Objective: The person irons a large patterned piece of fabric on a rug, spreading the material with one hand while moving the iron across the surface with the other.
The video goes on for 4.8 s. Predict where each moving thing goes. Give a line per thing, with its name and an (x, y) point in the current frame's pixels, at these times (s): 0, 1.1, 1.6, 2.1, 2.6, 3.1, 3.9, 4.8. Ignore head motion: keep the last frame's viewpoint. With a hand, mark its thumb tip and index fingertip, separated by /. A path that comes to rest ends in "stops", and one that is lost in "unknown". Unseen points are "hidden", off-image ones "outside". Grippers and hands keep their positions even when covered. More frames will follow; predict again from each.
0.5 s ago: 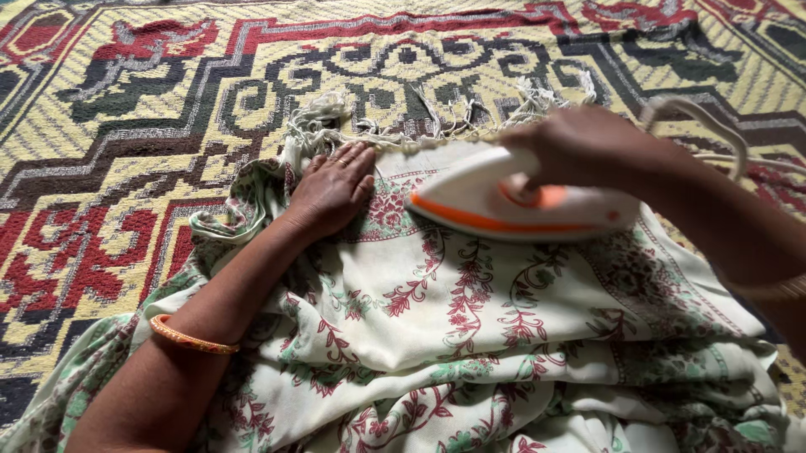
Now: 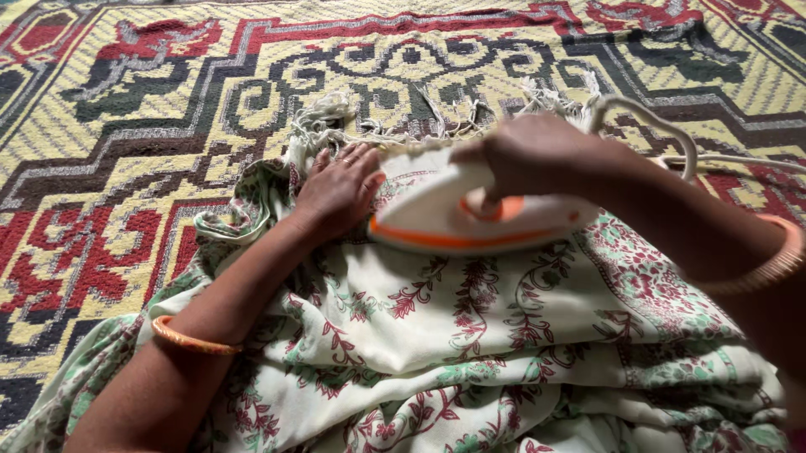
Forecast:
white and orange iron: (485, 209) (657, 185) (604, 148) (509, 148) (456, 191) (646, 241) (624, 146) (741, 309)
left hand: (379, 174)/(379, 153) (355, 153)/(336, 125) (419, 207)/(420, 175) (364, 163)/(366, 138) (360, 160)/(367, 141) (442, 231)/(440, 186) (432, 225)/(432, 182) (568, 111)/(592, 114)
right hand: (484, 217)/(457, 170) (657, 189)/(639, 143) (610, 148)/(592, 100) (515, 148)/(497, 112) (467, 188)/(440, 159) (638, 243)/(628, 208) (620, 141)/(613, 102) (749, 294)/(751, 253)

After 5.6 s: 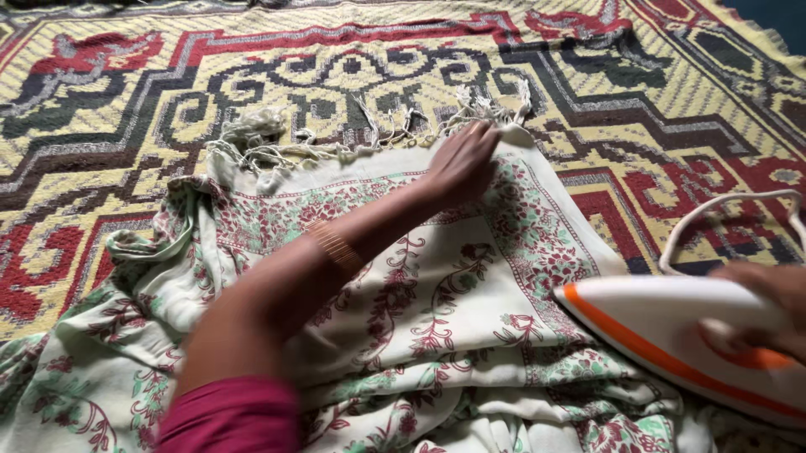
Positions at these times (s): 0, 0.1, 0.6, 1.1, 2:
white and orange iron: (699, 340) (680, 301) (582, 142) (570, 232) (412, 157)
left hand: (488, 150)/(496, 133) (462, 205)/(459, 173) (294, 211)/(287, 177) (298, 210)/(288, 177) (267, 195)/(270, 167)
right hand: (707, 307)/(696, 266) (694, 290)/(681, 250) (581, 137)/(575, 87) (566, 229)/(558, 208) (413, 159)/(395, 122)

